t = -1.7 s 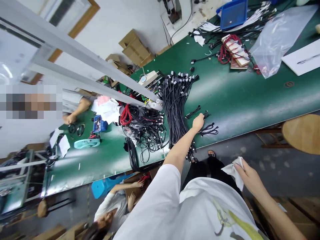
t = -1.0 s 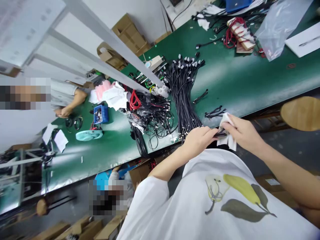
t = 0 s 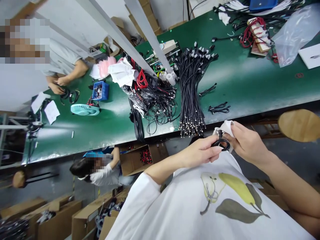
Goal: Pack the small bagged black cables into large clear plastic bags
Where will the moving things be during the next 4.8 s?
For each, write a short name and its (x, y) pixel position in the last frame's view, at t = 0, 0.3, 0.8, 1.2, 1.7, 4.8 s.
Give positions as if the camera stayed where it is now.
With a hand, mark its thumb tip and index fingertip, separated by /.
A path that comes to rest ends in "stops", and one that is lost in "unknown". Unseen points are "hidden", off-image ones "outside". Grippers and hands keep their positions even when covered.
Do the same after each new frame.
white wiping cloth: (226, 131) (218, 140) (213, 146) (219, 140) (194, 141) (231, 102)
small coiled black cable: (221, 143) (216, 155) (205, 159) (181, 159) (178, 148) (222, 105)
left hand: (225, 149)/(225, 149) (218, 160)/(214, 163) (209, 164)/(216, 162) (192, 157)/(205, 159) (185, 148)/(195, 151) (223, 106)/(223, 108)
right hand: (225, 135)/(226, 135) (218, 144)/(218, 145) (213, 153)/(216, 152) (216, 131)/(222, 137) (193, 141)/(197, 143) (234, 93)/(233, 101)

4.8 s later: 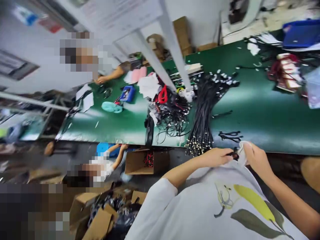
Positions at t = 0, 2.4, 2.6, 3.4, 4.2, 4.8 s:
white wiping cloth: (242, 153) hidden hidden hidden (257, 159) (289, 176)
small coiled black cable: (233, 155) hidden hidden (228, 121) stops
small coiled black cable: (230, 134) hidden hidden (235, 151) (243, 163) (244, 169)

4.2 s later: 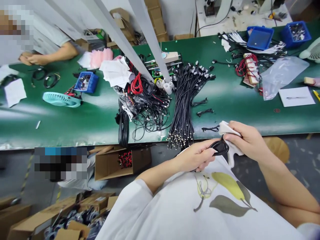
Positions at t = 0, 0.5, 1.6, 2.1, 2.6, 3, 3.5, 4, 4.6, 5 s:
white wiping cloth: (230, 140) (254, 150) (253, 149) (293, 154) (288, 150) (282, 144) (301, 147) (296, 143) (295, 148) (278, 165)
small coiled black cable: (218, 148) (219, 153) (208, 113) (208, 122) stops
small coiled black cable: (210, 129) (210, 129) (210, 129) (221, 131) (224, 148) (219, 144) (217, 147) (215, 146) (215, 150) (218, 151)
left hand: (217, 151)/(224, 141) (229, 149)/(233, 142) (223, 117)/(222, 114) (253, 132)/(248, 134) (284, 149)/(277, 138) (265, 147)/(258, 141) (265, 154)/(262, 144) (260, 152)/(258, 144) (264, 159)/(259, 146) (268, 161)/(263, 150)
right hand: (222, 136)/(228, 141) (246, 137)/(245, 139) (256, 146)/(250, 146) (312, 148)/(292, 140) unknown

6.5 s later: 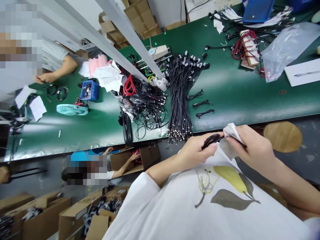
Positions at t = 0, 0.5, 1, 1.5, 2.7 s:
white wiping cloth: (230, 139) (236, 132) (214, 141) (215, 138) (141, 135)
small coiled black cable: (212, 141) (194, 141) (194, 141) (193, 138) (141, 157)
left hand: (217, 145)/(224, 133) (199, 148)/(210, 132) (197, 147)/(207, 131) (197, 141)/(208, 130) (141, 154)/(148, 150)
right hand: (231, 140)/(229, 139) (232, 124)/(233, 121) (212, 134)/(215, 138) (212, 132)/(216, 136) (135, 131)/(138, 129)

